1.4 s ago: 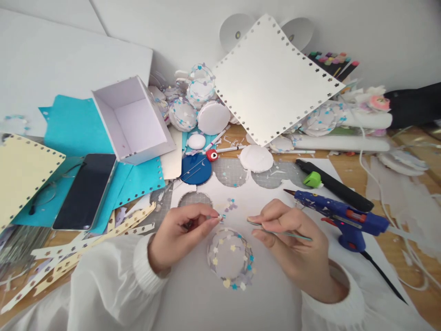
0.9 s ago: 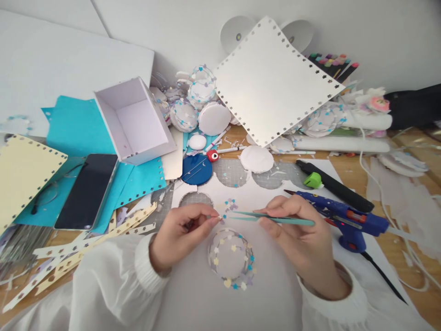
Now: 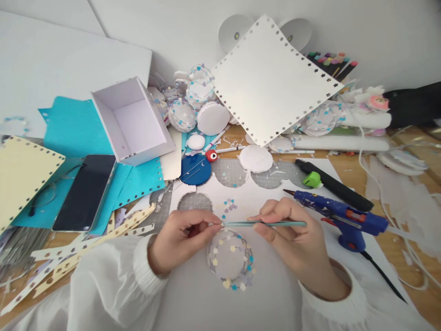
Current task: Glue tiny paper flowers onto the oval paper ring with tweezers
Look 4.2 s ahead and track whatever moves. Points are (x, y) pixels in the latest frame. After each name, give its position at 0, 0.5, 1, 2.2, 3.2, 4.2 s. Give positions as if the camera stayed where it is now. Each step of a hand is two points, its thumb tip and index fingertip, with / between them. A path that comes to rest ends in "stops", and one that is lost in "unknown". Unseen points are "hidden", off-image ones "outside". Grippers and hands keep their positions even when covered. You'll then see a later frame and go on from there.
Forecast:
teal tweezers: (265, 223) (287, 240) (200, 258) (186, 274) (192, 271) (192, 276)
blue hot glue gun: (340, 216) (340, 216) (340, 216) (335, 213) (294, 215) (286, 223)
left hand: (218, 225)/(220, 229) (215, 226)/(221, 234) (202, 238)/(211, 266) (214, 229)/(201, 256) (217, 235)/(200, 267) (218, 241)/(201, 274)
right hand: (257, 224)/(267, 227) (268, 231)/(273, 243) (204, 319)/(214, 319) (325, 227)/(336, 226) (274, 214)/(284, 214) (269, 218)/(278, 219)

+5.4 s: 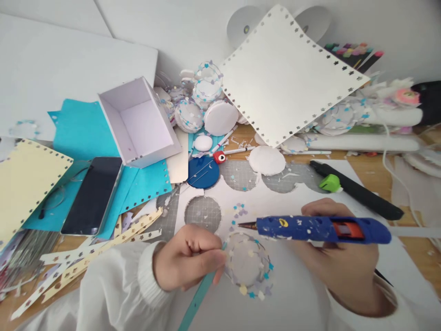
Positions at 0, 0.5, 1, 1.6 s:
teal tweezers: (202, 291) (200, 295) (199, 297) (211, 309)
blue hot glue gun: (319, 230) (355, 213) (372, 227) (372, 227)
left hand: (231, 253)/(210, 287) (230, 253)/(212, 283) (226, 246)/(216, 280) (215, 221)/(194, 258)
right hand: (292, 220)/(305, 221) (335, 215)/(353, 226) (367, 294)/(375, 261) (213, 307)/(202, 279)

